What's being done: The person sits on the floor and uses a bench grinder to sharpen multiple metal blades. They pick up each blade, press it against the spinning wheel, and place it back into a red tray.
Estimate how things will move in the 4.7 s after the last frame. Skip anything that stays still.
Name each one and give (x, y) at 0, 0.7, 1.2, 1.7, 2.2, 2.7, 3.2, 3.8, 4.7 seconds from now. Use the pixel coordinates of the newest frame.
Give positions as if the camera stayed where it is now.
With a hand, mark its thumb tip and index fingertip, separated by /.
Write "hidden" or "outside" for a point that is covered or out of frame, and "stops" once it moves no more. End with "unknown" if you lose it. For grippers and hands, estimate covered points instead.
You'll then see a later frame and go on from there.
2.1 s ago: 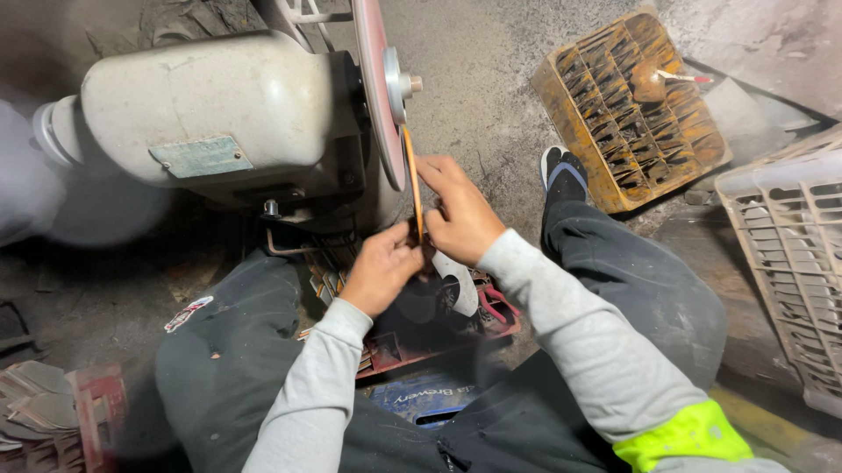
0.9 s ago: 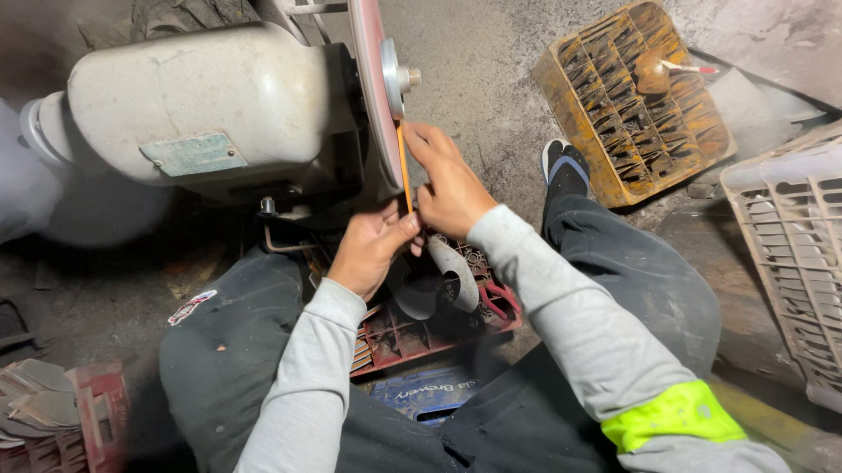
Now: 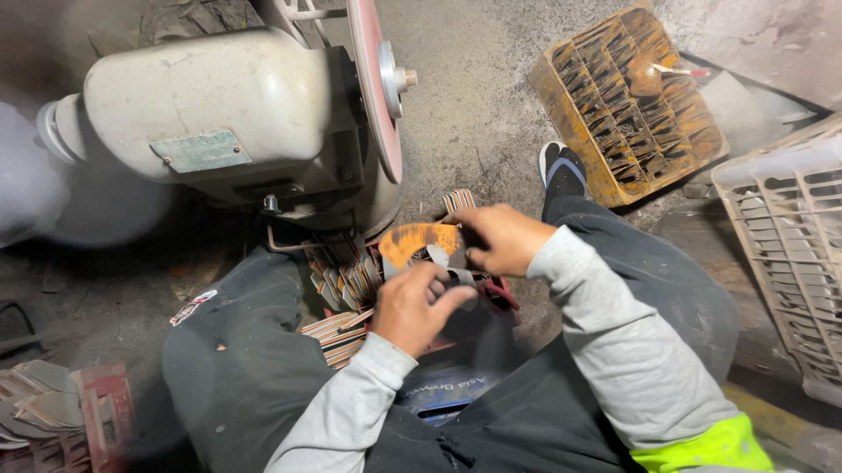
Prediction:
orange curved blade: (418, 238) (405, 168) (411, 212) (405, 171) (409, 229) (406, 176) (443, 220) (403, 173) (405, 178)
left hand: (468, 301)/(440, 273) (430, 206)/(426, 183) (444, 271)/(434, 237) (430, 231)/(429, 201) (435, 282)/(398, 239) (433, 248)/(429, 216) (431, 272)/(420, 227) (425, 237)/(426, 208) (432, 252)/(428, 218)
right hand: (470, 255)/(444, 220) (432, 169)/(401, 124) (450, 223)/(413, 185) (425, 184)/(399, 140) (453, 241)/(427, 222) (422, 198)/(399, 148) (446, 203)/(442, 197) (425, 190)/(404, 145) (426, 204)/(401, 149)

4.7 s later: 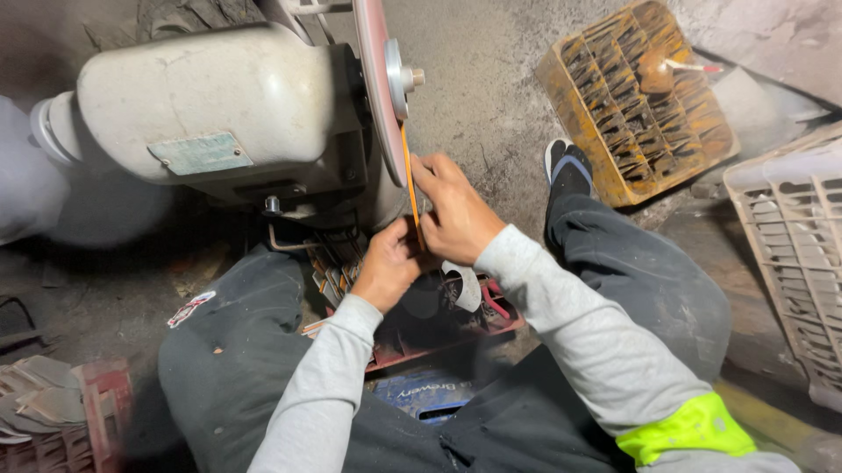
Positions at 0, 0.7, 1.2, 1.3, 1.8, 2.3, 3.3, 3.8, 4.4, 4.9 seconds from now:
orange curved blade: (410, 184) (406, 173) (425, 212) (439, 214) (408, 165) (416, 215) (412, 186) (445, 239) (409, 175) (424, 226)
left hand: (437, 259)/(433, 224) (427, 225)/(429, 198) (438, 280)/(423, 236) (430, 280)/(417, 238) (420, 204)/(426, 191) (437, 286)/(433, 256) (435, 250)/(435, 220) (448, 291)/(418, 240) (431, 223)/(440, 207) (444, 284)/(431, 247)
right hand: (432, 211)/(407, 155) (420, 187)/(402, 125) (451, 243)/(421, 201) (451, 245)/(428, 217) (429, 171)/(403, 123) (454, 249)/(416, 200) (439, 212)/(411, 154) (474, 232)/(459, 204) (433, 183)/(409, 138) (468, 231)/(435, 199)

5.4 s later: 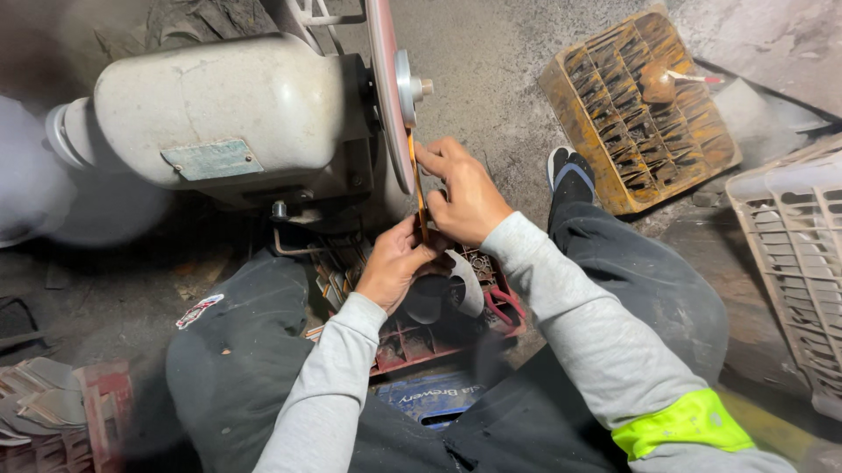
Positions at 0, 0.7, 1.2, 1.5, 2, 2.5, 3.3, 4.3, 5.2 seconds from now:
orange curved blade: (418, 187) (418, 212) (431, 252) (423, 241) (412, 192) (420, 219) (446, 262) (424, 174) (444, 226)
left hand: (438, 245)/(443, 224) (444, 264)/(443, 231) (451, 295)/(447, 254) (444, 283)/(424, 240) (441, 251)/(441, 221) (445, 264)/(441, 231) (415, 273)/(395, 223) (430, 220)/(438, 203) (424, 292)/(421, 247)
right hand: (439, 193)/(411, 146) (443, 220)/(416, 174) (458, 254)/(429, 204) (468, 254)/(440, 221) (437, 216)/(414, 158) (451, 228)/(425, 184) (475, 243)/(464, 235) (440, 189)/(413, 138) (461, 234)/(443, 210)

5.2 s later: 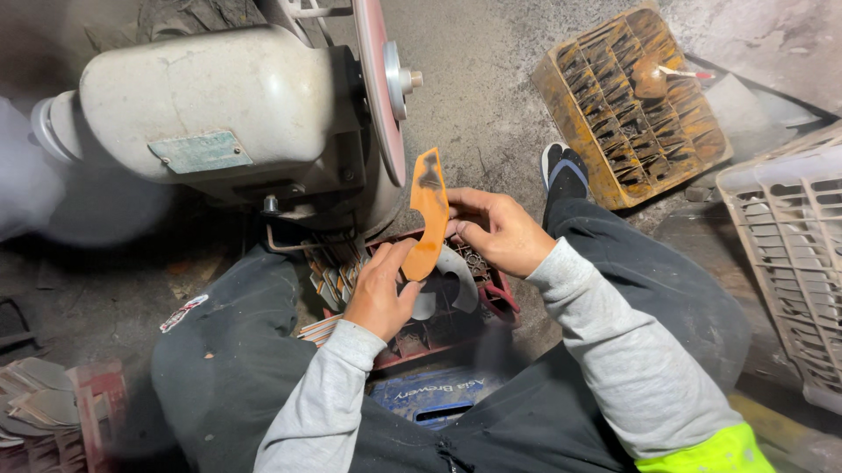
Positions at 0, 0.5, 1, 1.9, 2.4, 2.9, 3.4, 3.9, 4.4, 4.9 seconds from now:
orange curved blade: (430, 214) (447, 270) (457, 277) stops
grey curved blade: (424, 302) (402, 281) (385, 267) (439, 222) (405, 174) (428, 224) (408, 186) (414, 192) (406, 186) (411, 175)
left hand: (416, 285)/(412, 241) (410, 296)/(395, 258) (394, 287)/(380, 252) (434, 285)/(436, 260) (426, 233)/(428, 209) (429, 277)/(410, 237) (438, 261)/(432, 222) (436, 256)/(429, 225) (431, 251)/(430, 227) (431, 234)/(430, 212)
right hand: (451, 227)/(434, 203) (455, 250)/(453, 233) (409, 305)/(409, 294) (462, 188)/(460, 165) (430, 188)/(405, 134) (459, 234)/(426, 203) (434, 210)/(408, 160) (438, 212)/(409, 167) (431, 204)/(405, 155) (440, 197)/(411, 150)

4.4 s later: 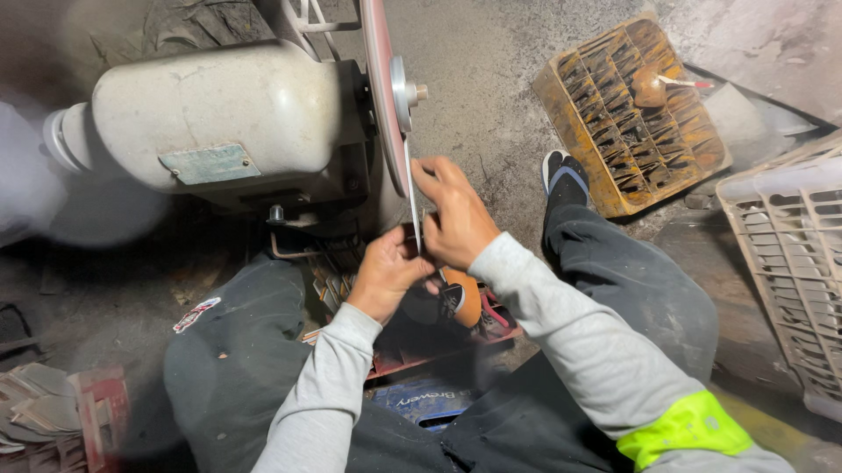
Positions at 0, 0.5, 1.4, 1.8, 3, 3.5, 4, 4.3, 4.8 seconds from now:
grey curved blade: (412, 197) (417, 186) (437, 239) (444, 214) (413, 196) (415, 194) (422, 245) (434, 244) (411, 188)
left hand: (437, 262)/(435, 237) (437, 244)/(435, 222) (438, 293)/(418, 257) (472, 297)/(449, 259) (442, 258)/(438, 223) (444, 255)/(437, 215) (448, 310)/(419, 247) (446, 303)/(414, 240) (437, 233)/(439, 206)
right hand: (437, 215)/(411, 167) (446, 208)/(417, 162) (462, 264)/(434, 228) (457, 241)/(455, 207) (448, 213)/(414, 174) (443, 205)/(415, 171) (463, 251)/(425, 225) (459, 247)/(429, 218) (432, 191)/(409, 155)

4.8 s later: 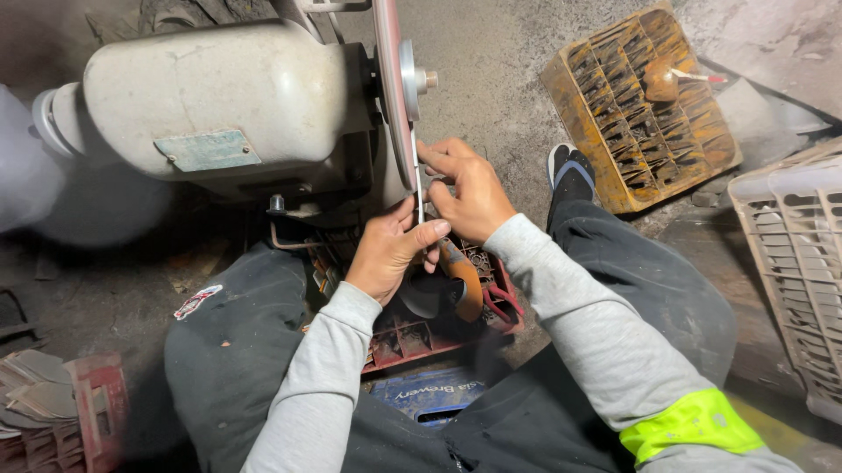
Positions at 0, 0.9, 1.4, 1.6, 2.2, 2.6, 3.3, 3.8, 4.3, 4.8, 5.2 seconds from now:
orange curved blade: (466, 279) (466, 279) (466, 279) (438, 280) (278, 361) (199, 433) outside (198, 390) hidden hidden hidden
grey curved blade: (417, 181) (444, 236) (459, 267) (453, 265) (391, 263) (356, 272) (362, 273) (333, 324) hidden hidden hidden
grey curved blade: hidden hidden hidden hidden (386, 269) (352, 278) (357, 277) (334, 332) hidden hidden hidden
left hand: (444, 229)/(446, 201) (461, 305)/(430, 237) (426, 291)/(408, 252) (415, 286)/(396, 249) (382, 250)/(382, 244) (327, 253)/(334, 236) (352, 254)/(347, 237) (297, 255)/(262, 228) (299, 258)/(281, 233) (313, 256)/(296, 234) (327, 274)/(314, 253)
right hand: (439, 185)/(416, 146) (455, 242)/(433, 217) (462, 264)/(472, 247) (456, 283)/(477, 264) (406, 292)/(416, 268) (378, 304)/(363, 267) (373, 307)/(372, 281) (360, 339)/(351, 328) (357, 328)/(345, 315) (357, 323)/(349, 312) (351, 331)/(341, 323)

